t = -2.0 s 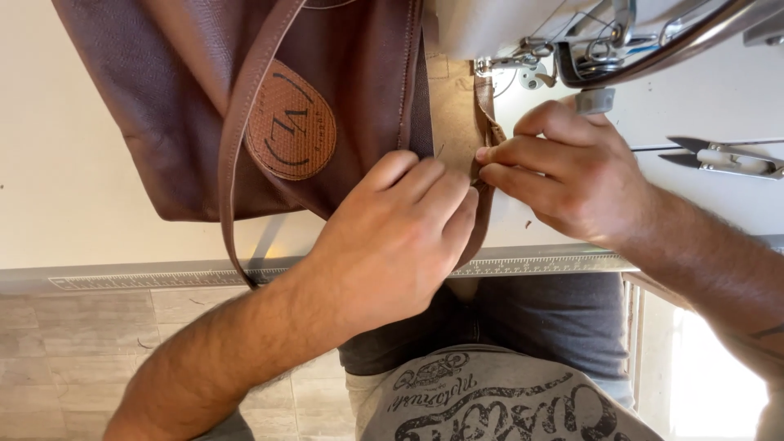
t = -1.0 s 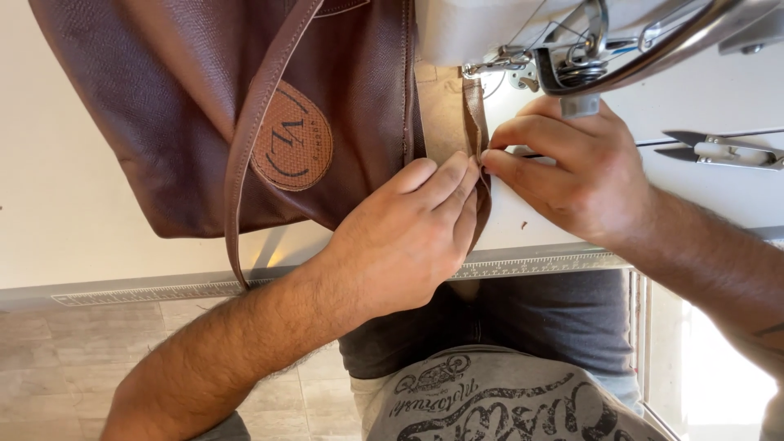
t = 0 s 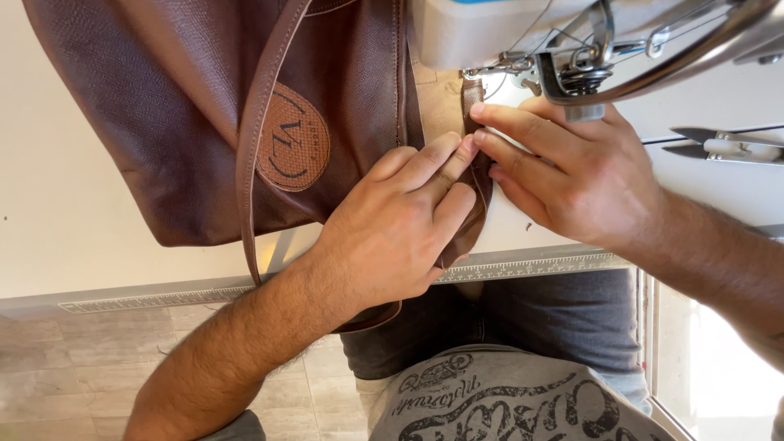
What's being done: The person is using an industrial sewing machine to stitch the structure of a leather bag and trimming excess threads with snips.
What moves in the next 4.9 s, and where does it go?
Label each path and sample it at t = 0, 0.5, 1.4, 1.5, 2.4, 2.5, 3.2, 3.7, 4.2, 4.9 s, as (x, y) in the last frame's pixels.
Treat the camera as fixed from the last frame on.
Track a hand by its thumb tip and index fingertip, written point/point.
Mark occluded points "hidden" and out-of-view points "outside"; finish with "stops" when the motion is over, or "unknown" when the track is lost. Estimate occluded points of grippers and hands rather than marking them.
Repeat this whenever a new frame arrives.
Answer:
brown leather tote bag: (267, 118) (264, 116) (257, 114) (258, 112) (250, 97) (251, 98) (249, 93) (249, 86) (256, 86) (253, 93)
left hand: (446, 253)/(453, 200) (445, 231)/(448, 200) (437, 229)/(437, 195) (435, 232)/(437, 192) (437, 228)/(443, 174) (435, 227)/(445, 172) (435, 219)/(448, 164) (432, 209)/(445, 160) (436, 207)/(435, 177) (433, 204)/(448, 148)
right hand: (488, 162)/(485, 136) (483, 155)/(486, 134) (481, 151)/(484, 131) (481, 150)/(484, 130) (473, 152)/(477, 122) (472, 147)/(477, 120) (515, 118)/(470, 100) (503, 122)/(469, 98) (505, 135)/(480, 105) (503, 132)/(478, 105)

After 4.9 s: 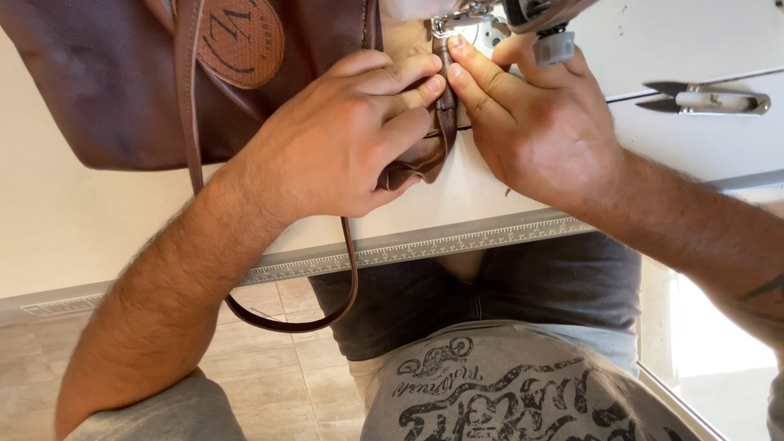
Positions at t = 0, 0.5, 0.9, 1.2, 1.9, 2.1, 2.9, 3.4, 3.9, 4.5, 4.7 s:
brown leather tote bag: (211, 61) (202, 40) (209, 52) (210, 45) (208, 61) (211, 60) (203, 61) (202, 63) (201, 63) (194, 57) (197, 39)
left hand: (413, 174)/(425, 113) (412, 160)/(406, 136) (415, 160)/(410, 137) (421, 162)/(416, 131) (417, 161)/(418, 122) (417, 158)/(419, 118) (412, 154)/(405, 125) (413, 148)/(406, 114) (414, 142)/(412, 102) (370, 156)/(394, 76) (361, 175)/(382, 24)
right hand: (479, 92)/(453, 65) (471, 89)/(445, 67) (472, 96)/(444, 73) (473, 95)/(451, 73) (469, 95)/(444, 69) (475, 99)/(444, 63) (476, 99)/(444, 72) (473, 101)/(444, 69) (470, 103)/(446, 64) (450, 103)/(453, 92) (441, 119)/(446, 100)

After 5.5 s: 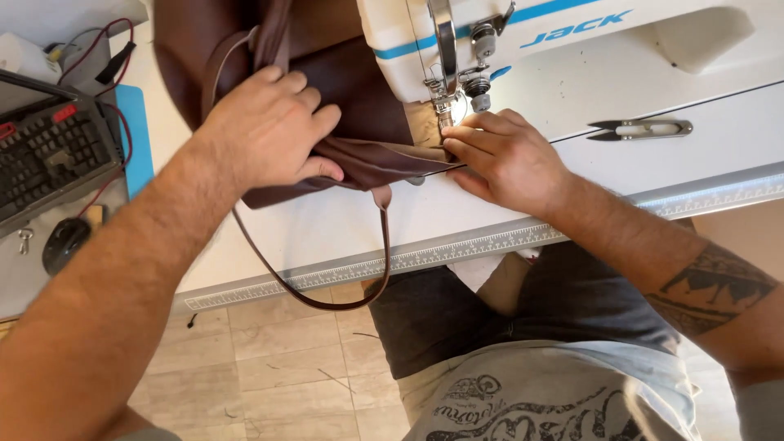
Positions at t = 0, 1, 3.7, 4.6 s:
brown leather tote bag: (300, 92) (258, 130) (318, 135) (326, 202)
left hand: (345, 181)/(314, 125) (393, 241)/(392, 248) (399, 300)/(358, 301) (396, 200)/(429, 166)
right hand: (446, 172)/(447, 145) (399, 164)/(365, 92) (373, 189)/(361, 203) (459, 165)/(453, 168)

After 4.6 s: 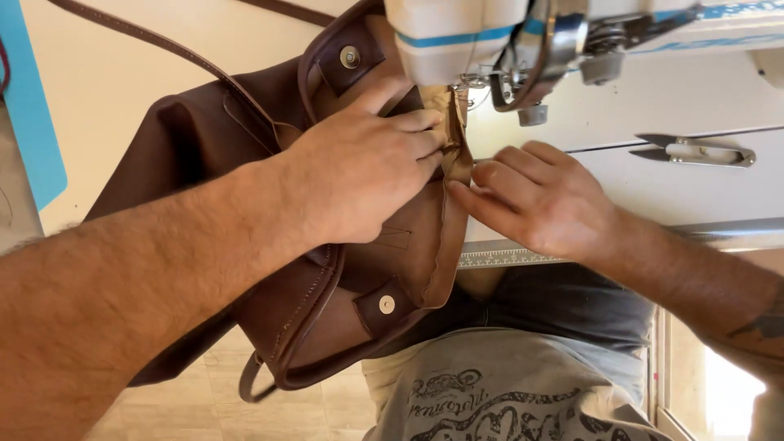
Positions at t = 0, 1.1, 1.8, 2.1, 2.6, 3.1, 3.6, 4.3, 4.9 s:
brown leather tote bag: (288, 208) (292, 214) (290, 217) (280, 204) (282, 200) (283, 199) (281, 193) (288, 193) (287, 191)
left hand: (380, 206)/(426, 166) (437, 251)/(442, 195) (385, 199)/(424, 113) (346, 184)/(430, 92) (354, 172)/(431, 88) (356, 181)/(443, 89) (364, 195)/(452, 92) (365, 196)/(456, 101) (363, 191)/(455, 98)
right hand: (467, 179)/(459, 185) (464, 135)/(457, 128) (489, 130)/(459, 118) (482, 134)/(468, 112) (481, 129)/(459, 119) (485, 137)/(456, 120) (479, 147)/(467, 129) (478, 145)/(472, 129) (481, 140)/(471, 118)

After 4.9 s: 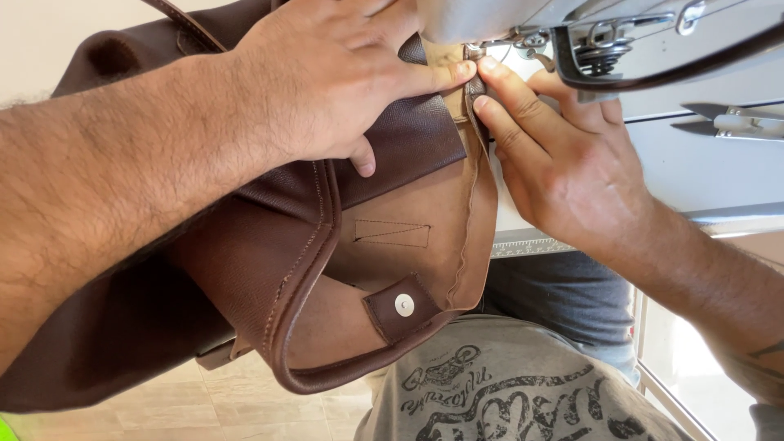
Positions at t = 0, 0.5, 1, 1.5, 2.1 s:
brown leather tote bag: (260, 198) (263, 196) (256, 195) (259, 190) (259, 182)
left hand: (352, 187)/(460, 72) (359, 178)/(463, 61) (347, 174)/(455, 56) (354, 169)/(456, 59) (357, 159)/(457, 50)
right hand: (499, 128)/(486, 100) (498, 122)/(482, 92) (500, 136)/(481, 96) (494, 127)/(479, 89) (498, 121)/(481, 81)

